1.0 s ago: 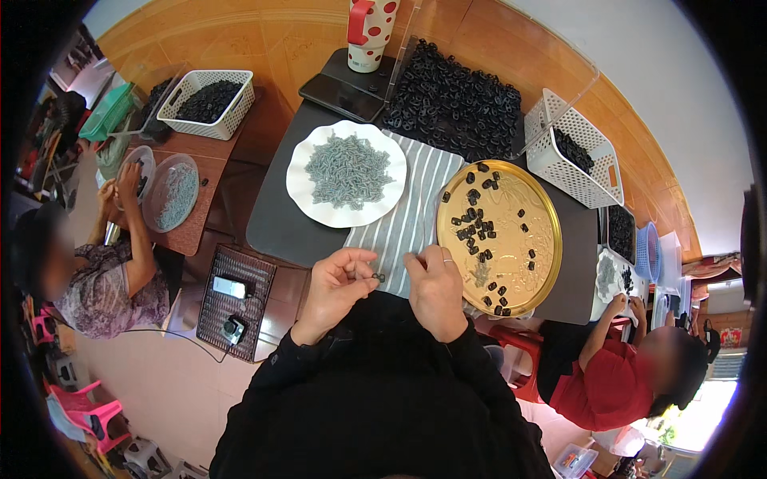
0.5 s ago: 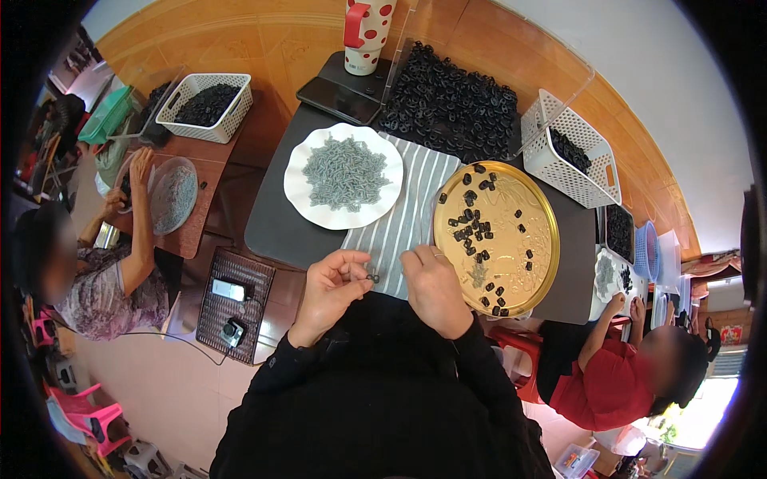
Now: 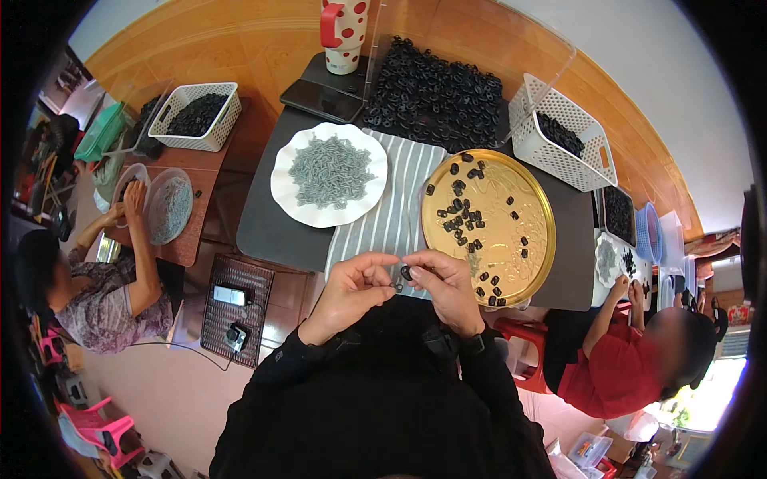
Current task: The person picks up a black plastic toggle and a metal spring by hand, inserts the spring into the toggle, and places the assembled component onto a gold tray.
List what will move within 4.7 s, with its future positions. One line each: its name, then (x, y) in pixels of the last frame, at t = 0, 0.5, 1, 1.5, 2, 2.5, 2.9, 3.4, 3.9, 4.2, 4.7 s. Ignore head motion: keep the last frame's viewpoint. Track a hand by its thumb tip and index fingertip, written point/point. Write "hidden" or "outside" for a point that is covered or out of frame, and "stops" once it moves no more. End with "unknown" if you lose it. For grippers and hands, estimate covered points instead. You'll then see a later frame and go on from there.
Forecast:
left hand: (392, 291)/(400, 262) (401, 299)/(410, 269) (402, 297)/(408, 271) (399, 294)/(403, 272) (399, 297)/(406, 277) (399, 295)/(404, 275) (398, 292)/(403, 274) (398, 291)/(404, 272) (399, 292)/(405, 275) (406, 292)/(411, 277) (406, 294)/(413, 264)
right hand: (415, 269)/(406, 263) (418, 277)/(413, 274) (417, 278)/(414, 277) (416, 290)/(410, 277) (416, 287)/(411, 280) (416, 288)/(413, 279) (416, 290)/(413, 279) (408, 294)/(412, 273) (407, 294)/(413, 277) (414, 292)/(422, 279) (565, 189)/(563, 187)

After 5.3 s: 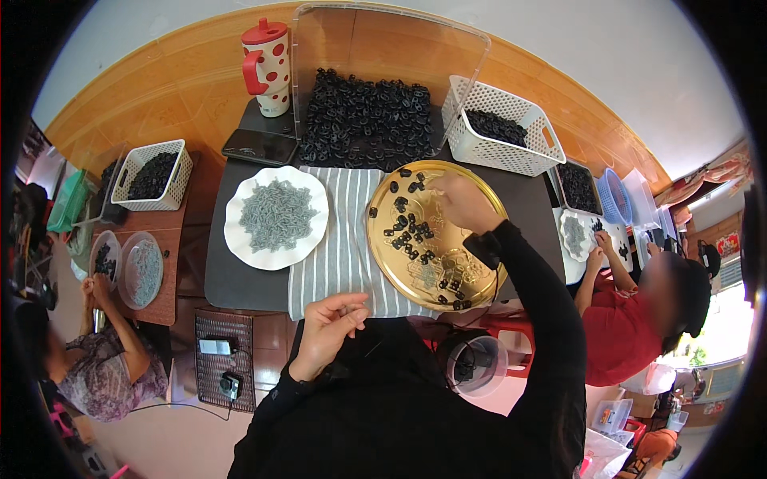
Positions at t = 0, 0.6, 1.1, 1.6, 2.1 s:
black plastic toggle half: hidden (431, 228) (382, 312) (352, 278) (353, 280)
left hand: (362, 313)/(366, 296) (368, 316)/(373, 301) (378, 307)/(386, 300) (356, 280)/(354, 271) (383, 298)/(390, 287)
right hand: (441, 199)/(432, 186) (434, 236)/(434, 229) (392, 316)/(392, 308) (422, 273)/(424, 269) (420, 289)/(418, 282)

